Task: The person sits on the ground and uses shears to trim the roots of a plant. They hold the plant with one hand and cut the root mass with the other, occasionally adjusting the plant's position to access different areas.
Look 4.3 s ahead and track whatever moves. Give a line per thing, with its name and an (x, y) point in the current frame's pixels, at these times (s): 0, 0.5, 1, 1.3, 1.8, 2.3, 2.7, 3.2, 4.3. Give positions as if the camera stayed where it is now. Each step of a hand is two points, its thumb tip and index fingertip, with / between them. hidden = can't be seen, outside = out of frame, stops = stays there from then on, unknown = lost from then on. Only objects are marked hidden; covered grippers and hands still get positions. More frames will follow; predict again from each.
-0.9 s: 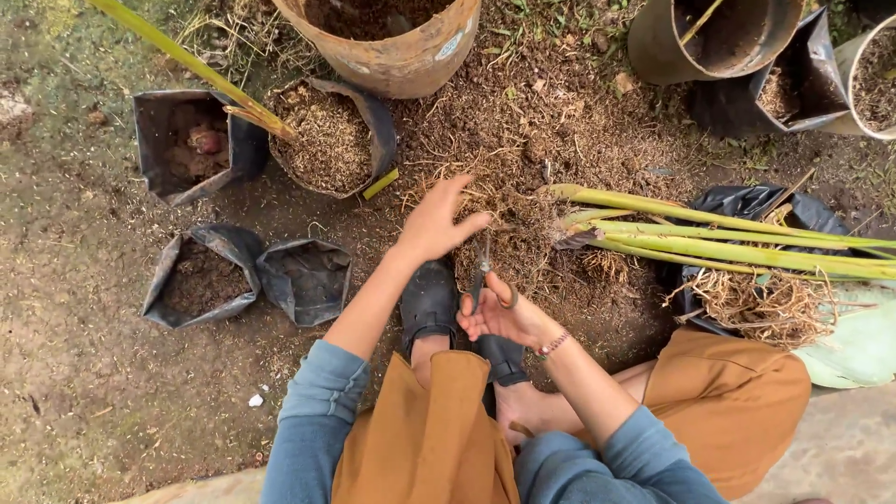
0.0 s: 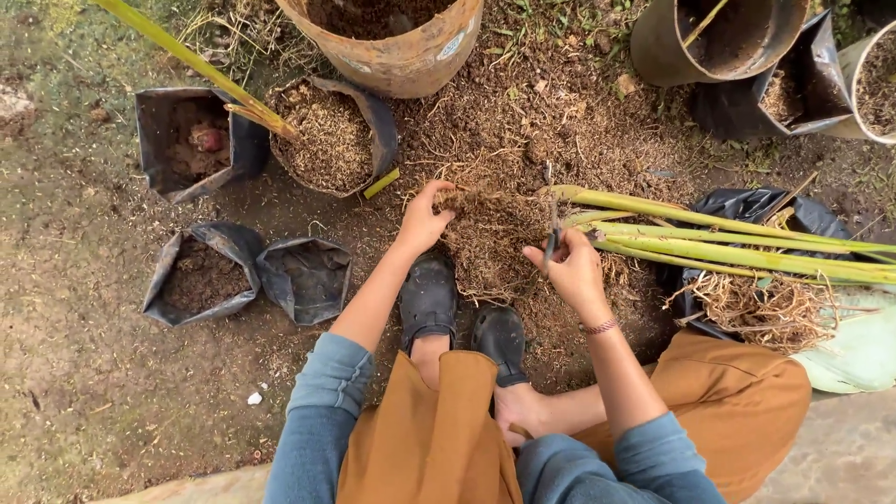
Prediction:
dark-handled shears: (553, 235) (586, 252) (573, 259) (572, 259) (568, 260) (560, 256) (565, 258) (569, 258) (547, 224)
clump of brown root trimmings: (456, 203) (436, 214) (443, 194) (455, 182) (449, 179) (443, 186) (447, 181) (446, 180) (480, 208)
left hand: (451, 211)/(452, 185) (430, 214)/(421, 204) (421, 177)/(417, 188) (448, 168)/(447, 151) (436, 179)/(423, 138) (430, 246)/(423, 241) (428, 216)/(436, 183) (418, 185)/(430, 176) (471, 214)/(473, 182)
right hand: (525, 251)/(545, 249) (560, 275)/(590, 263) (552, 269)/(579, 256) (551, 268)/(577, 256) (544, 270)/(573, 256) (540, 269)/(568, 255) (542, 272)/(571, 257) (546, 269)/(575, 255) (496, 235)/(521, 196)

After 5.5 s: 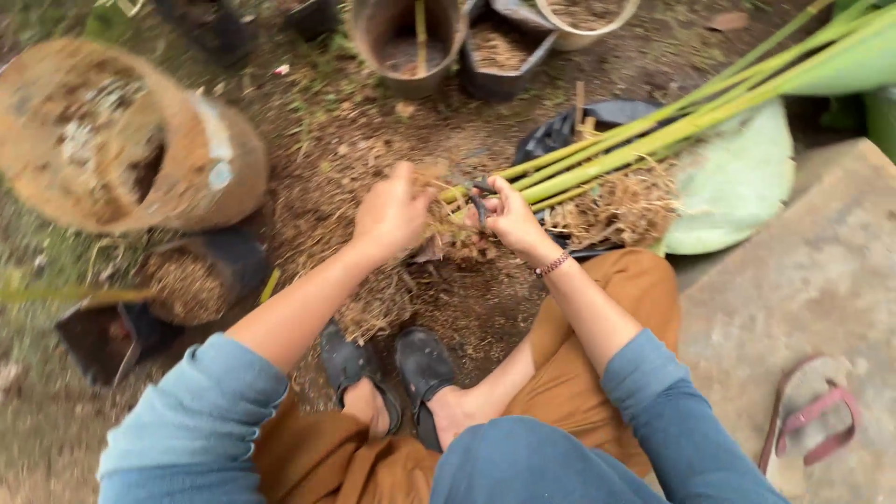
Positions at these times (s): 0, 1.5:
dark-handled shears: (476, 200) (492, 214)
left hand: (439, 191)/(420, 191) (365, 251)/(346, 226)
right hand: (468, 224)/(476, 189) (481, 238)/(511, 204)

